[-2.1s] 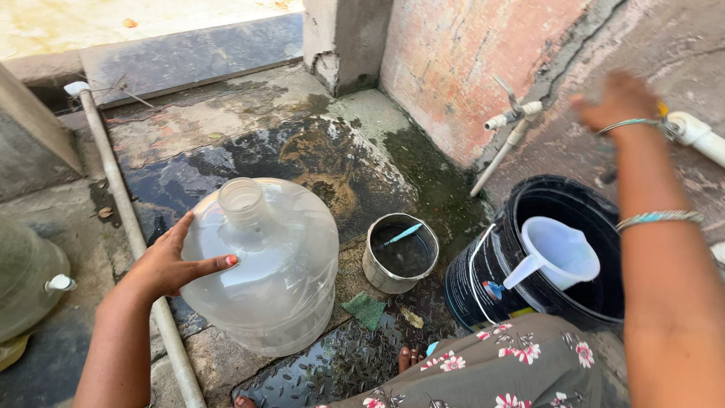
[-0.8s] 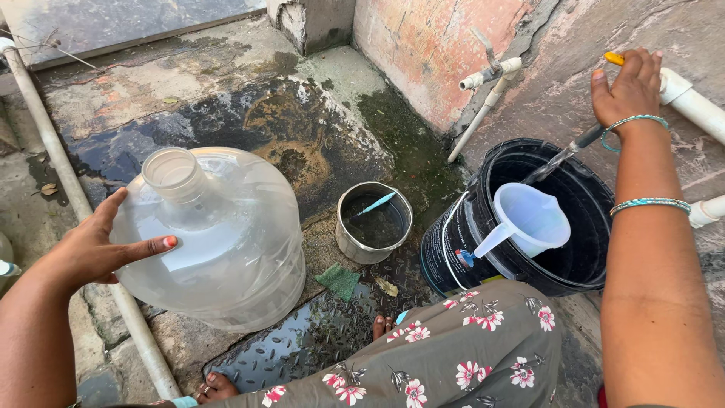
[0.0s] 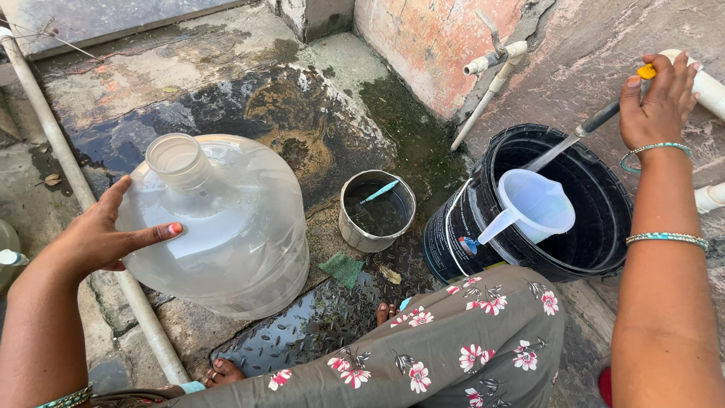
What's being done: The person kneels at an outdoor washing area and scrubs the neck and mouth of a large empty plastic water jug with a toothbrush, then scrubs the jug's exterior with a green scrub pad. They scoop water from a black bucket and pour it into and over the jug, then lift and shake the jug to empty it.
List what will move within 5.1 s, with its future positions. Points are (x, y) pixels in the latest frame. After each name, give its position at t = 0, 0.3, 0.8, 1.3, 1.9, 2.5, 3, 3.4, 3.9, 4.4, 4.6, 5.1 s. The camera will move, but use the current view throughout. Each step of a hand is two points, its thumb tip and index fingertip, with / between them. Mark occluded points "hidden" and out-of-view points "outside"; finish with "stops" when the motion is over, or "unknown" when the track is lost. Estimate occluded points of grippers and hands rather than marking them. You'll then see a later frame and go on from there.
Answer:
pale blue plastic mug: (536, 205) (536, 205) (536, 205) (536, 205) (580, 228) (554, 227) stops
yellow tap lever: (647, 71) (646, 71) (633, 52) (633, 51) (634, 52) (634, 52) (656, 74) (661, 73) hidden hidden hidden (652, 72)
left hand: (187, 229)/(122, 174) (186, 228)/(123, 174) (182, 231)/(119, 176) (181, 232)/(118, 176) (185, 229)/(121, 175) (185, 226)/(120, 172) (187, 224)/(121, 171) (206, 209)/(140, 143) (185, 140)/(175, 121) (165, 142)/(192, 134) (160, 145)/(189, 138) (143, 149)/(176, 142)
right hand: (627, 76)/(645, 58) (633, 75)/(650, 56) (620, 59)/(655, 32) (609, 68)/(656, 35) (537, 268)/(557, 253) (587, 106)/(610, 83) (668, 99)/(660, 90) (541, 151)/(545, 155) (317, 82)/(323, 97) (407, 78)/(412, 57) (592, 65)/(644, 26) (595, 101)/(658, 69)

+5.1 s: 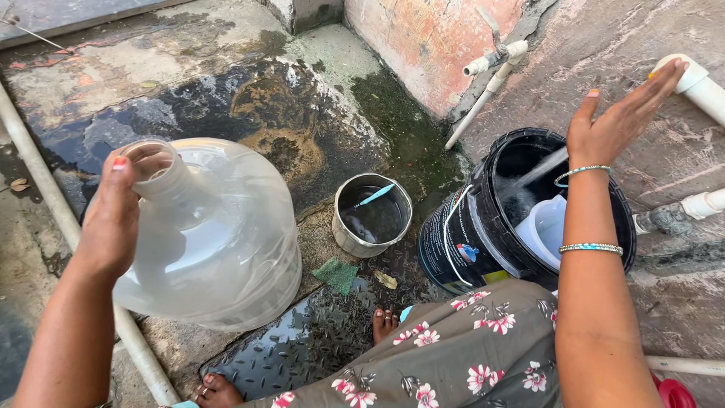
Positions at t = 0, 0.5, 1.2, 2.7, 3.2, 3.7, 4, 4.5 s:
large clear plastic water jug: (202, 232) (199, 229) (140, 219) (264, 185) (262, 127) (281, 214) (243, 117) (266, 212)
left hand: (118, 162)/(156, 151) (134, 162)/(168, 152) outside (112, 169)/(47, 151) (6, 161)/outside (156, 183)/(97, 185) outside (115, 188)/(70, 191)
right hand: (597, 104)/(664, 74) (544, 62)/(588, 38) (84, 97)/(106, 51) (418, 177)/(403, 190) (453, 145)/(426, 142) (422, 181)/(410, 199) (450, 133)/(430, 129) (415, 175)/(404, 192)

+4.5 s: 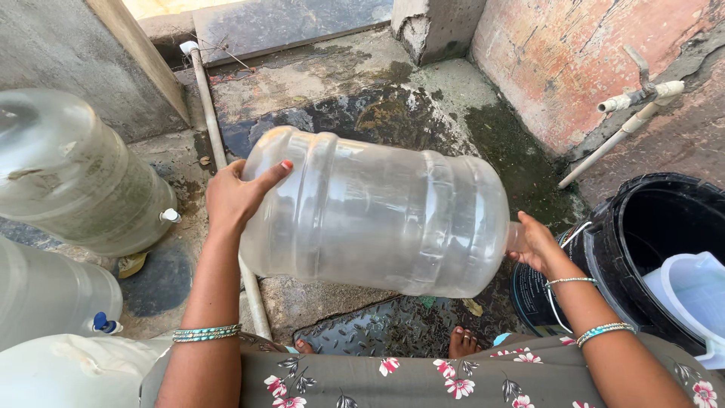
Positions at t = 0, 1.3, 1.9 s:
large clear plastic water jug: (376, 212) (375, 160) (379, 137)
left hand: (286, 167)/(254, 166) (259, 160)/(234, 138) (207, 149)/(209, 133)
right hand: (522, 206)/(507, 221) (543, 179)/(520, 182) (589, 155)/(568, 159)

